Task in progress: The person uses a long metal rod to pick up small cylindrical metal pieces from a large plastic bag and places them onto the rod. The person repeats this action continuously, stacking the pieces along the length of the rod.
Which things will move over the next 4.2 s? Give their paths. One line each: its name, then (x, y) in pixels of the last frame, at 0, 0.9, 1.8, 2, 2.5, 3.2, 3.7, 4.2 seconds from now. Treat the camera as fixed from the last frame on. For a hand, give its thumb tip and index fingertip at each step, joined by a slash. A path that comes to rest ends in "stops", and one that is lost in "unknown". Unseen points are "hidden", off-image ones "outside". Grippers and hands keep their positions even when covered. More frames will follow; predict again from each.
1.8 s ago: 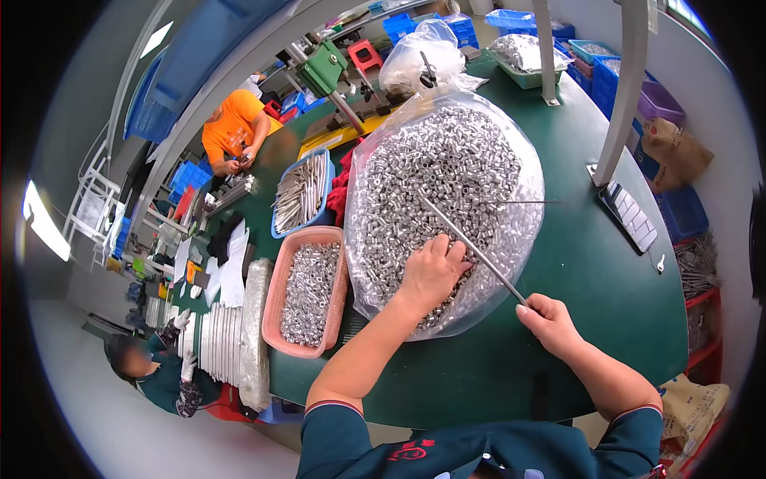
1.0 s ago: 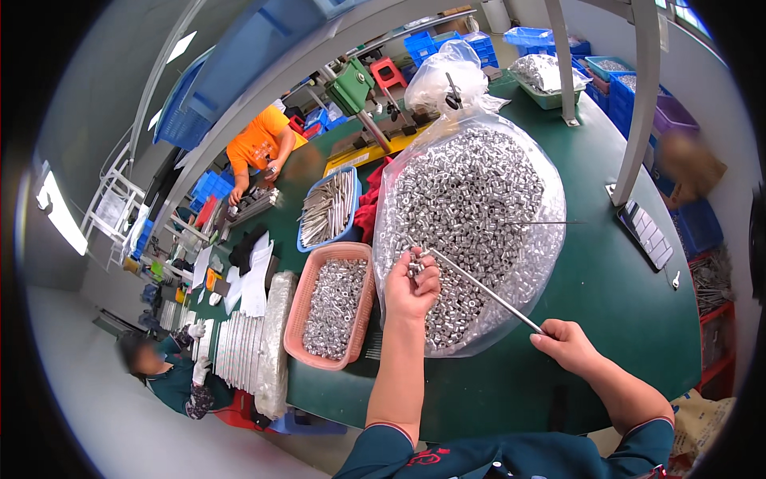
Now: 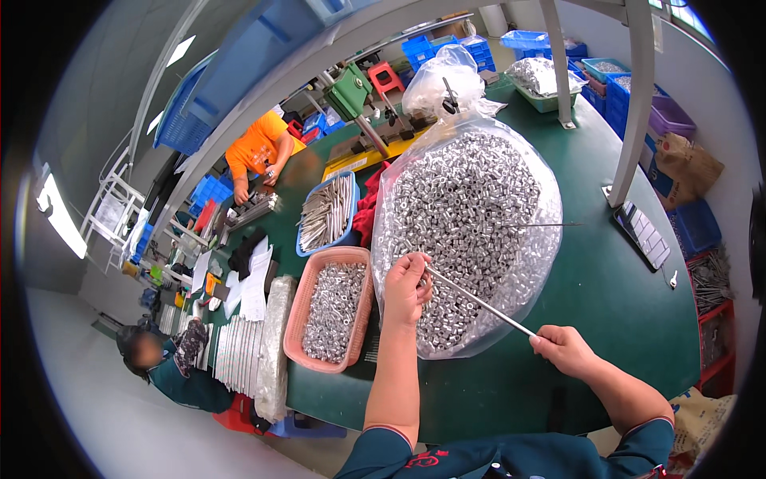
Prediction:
handful of small metal pieces: (423, 278) (425, 277) (424, 283) (426, 278) (438, 286) (421, 279) stops
left hand: (418, 257)/(426, 260) (412, 255)/(431, 256) (420, 259)/(436, 264) (420, 257)/(438, 258) (439, 261)/(454, 265) (415, 257)/(421, 257) (412, 257)/(416, 254) (419, 260)/(425, 257)

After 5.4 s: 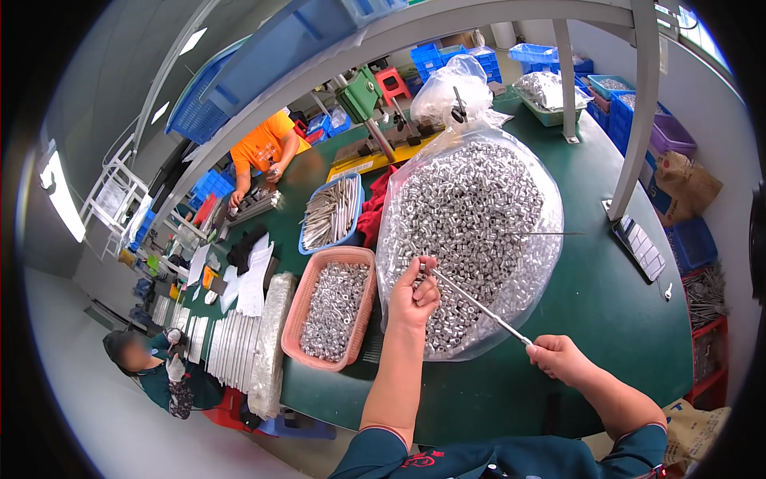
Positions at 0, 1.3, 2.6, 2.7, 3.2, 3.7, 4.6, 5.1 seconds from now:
long metal rod: (482, 308) (481, 313) (490, 309) (490, 307) (486, 305) (484, 307) (491, 293) (481, 309)
handful of small metal pieces: (421, 277) (420, 286) (442, 287) (441, 285) (432, 280) (437, 282) (424, 268) (421, 280)
left hand: (412, 260)/(423, 261) (422, 267)/(430, 262) (434, 262)/(448, 263) (431, 260)/(447, 261) (425, 262)/(441, 255) (428, 262)/(442, 254) (410, 254)/(423, 250) (416, 263)/(422, 257)

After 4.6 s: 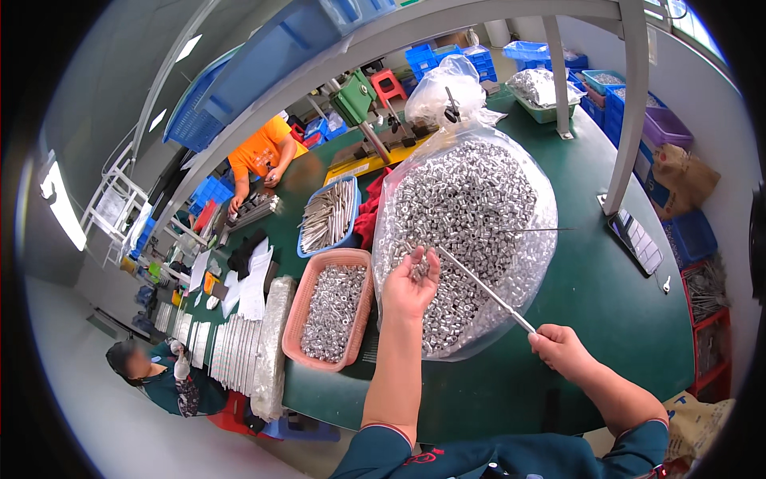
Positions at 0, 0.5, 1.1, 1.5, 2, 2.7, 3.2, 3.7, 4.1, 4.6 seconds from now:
long metal rod: (487, 291) (478, 308) (481, 308) (480, 305) (483, 301) (477, 308) (478, 309) (478, 307) stops
handful of small metal pieces: (420, 268) (417, 281) (419, 285) (427, 285) (421, 289) (417, 285) (424, 286) (428, 285) (445, 290) (425, 284)
left hand: (406, 255)/(419, 250) (411, 263)/(418, 258) (416, 263)/(427, 262) (421, 263)/(433, 263) (422, 269)/(429, 262) (409, 262)/(424, 263) (409, 262)/(429, 267) (411, 262)/(429, 267) (429, 264)/(451, 269) (418, 263)/(440, 263)

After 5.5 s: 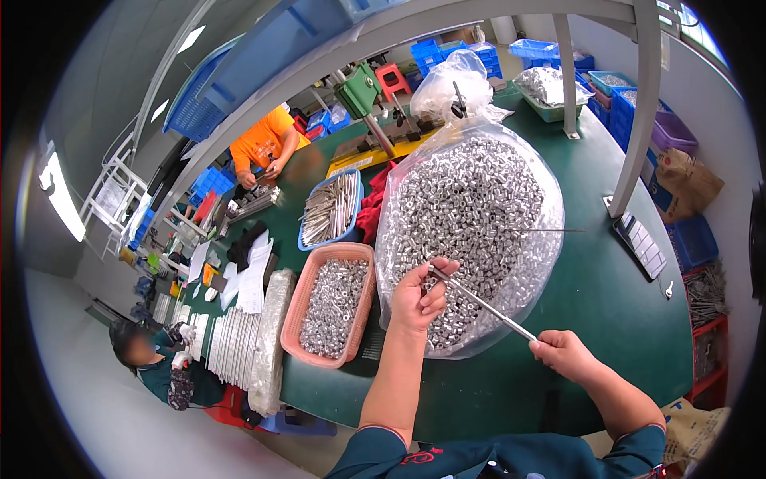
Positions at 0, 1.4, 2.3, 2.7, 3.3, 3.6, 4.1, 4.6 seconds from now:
long metal rod: (483, 304) (490, 290) (482, 308) stops
handful of small metal pieces: (429, 284) (426, 268) (427, 278) (427, 280) (425, 275) (423, 278) (430, 278) (426, 272)
left hand: (424, 267)/(442, 262) (409, 257)/(422, 254) (424, 268)/(426, 257) (422, 273)/(424, 260) (417, 268)/(419, 255) (417, 265)/(414, 254) (425, 267)/(428, 258) (417, 262)/(425, 252)

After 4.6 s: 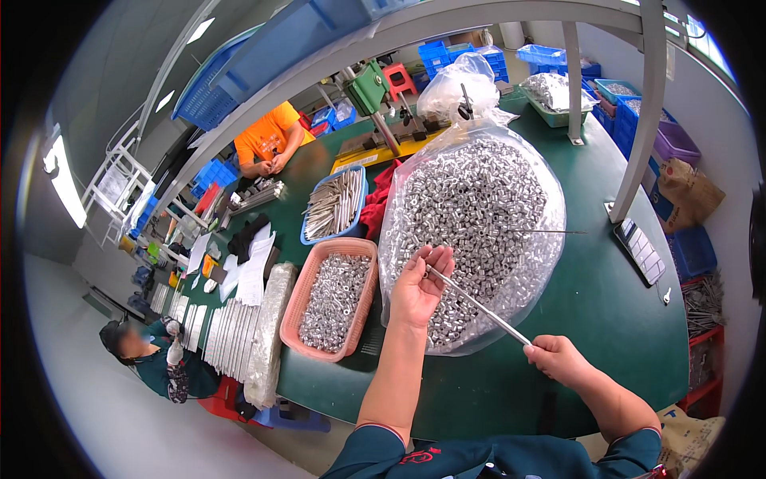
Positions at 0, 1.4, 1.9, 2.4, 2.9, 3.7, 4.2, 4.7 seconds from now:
left hand: (419, 259)/(428, 249) (426, 261)/(429, 248) (415, 261)/(420, 251) (419, 265)/(420, 255) (417, 258)/(435, 250) (421, 262)/(433, 250) (415, 255)/(439, 246) (426, 264)/(447, 267)

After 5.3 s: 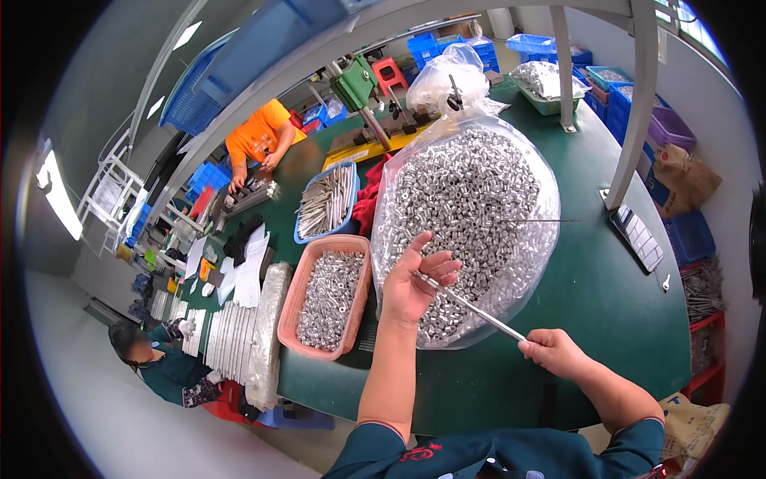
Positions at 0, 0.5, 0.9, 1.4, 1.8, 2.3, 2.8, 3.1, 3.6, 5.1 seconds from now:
long metal rod: (472, 308) (477, 302) (479, 288) (494, 273) (491, 277) (490, 280) (481, 293) (478, 296) stops
handful of small metal pieces: hidden hidden hidden hidden hidden (454, 275) (424, 274) (417, 276) (427, 283) (419, 283)
left hand: (413, 253)/(429, 236) (411, 252)/(438, 246) (460, 261)/(490, 270) (418, 269)/(411, 258) (474, 306)/(466, 274) (464, 279)/(455, 274) (418, 260)/(428, 265) (415, 261)/(420, 260) (424, 261)/(430, 267) (414, 259)/(424, 263)
right hand: (521, 345)/(528, 358) (524, 342)/(530, 358) (527, 336)/(533, 352) (535, 324)/(543, 342) (533, 326)/(539, 344) (531, 329)/(537, 346) (527, 337)/(533, 352) (528, 339)/(533, 353) (526, 341)/(530, 357) (527, 340)/(535, 350)

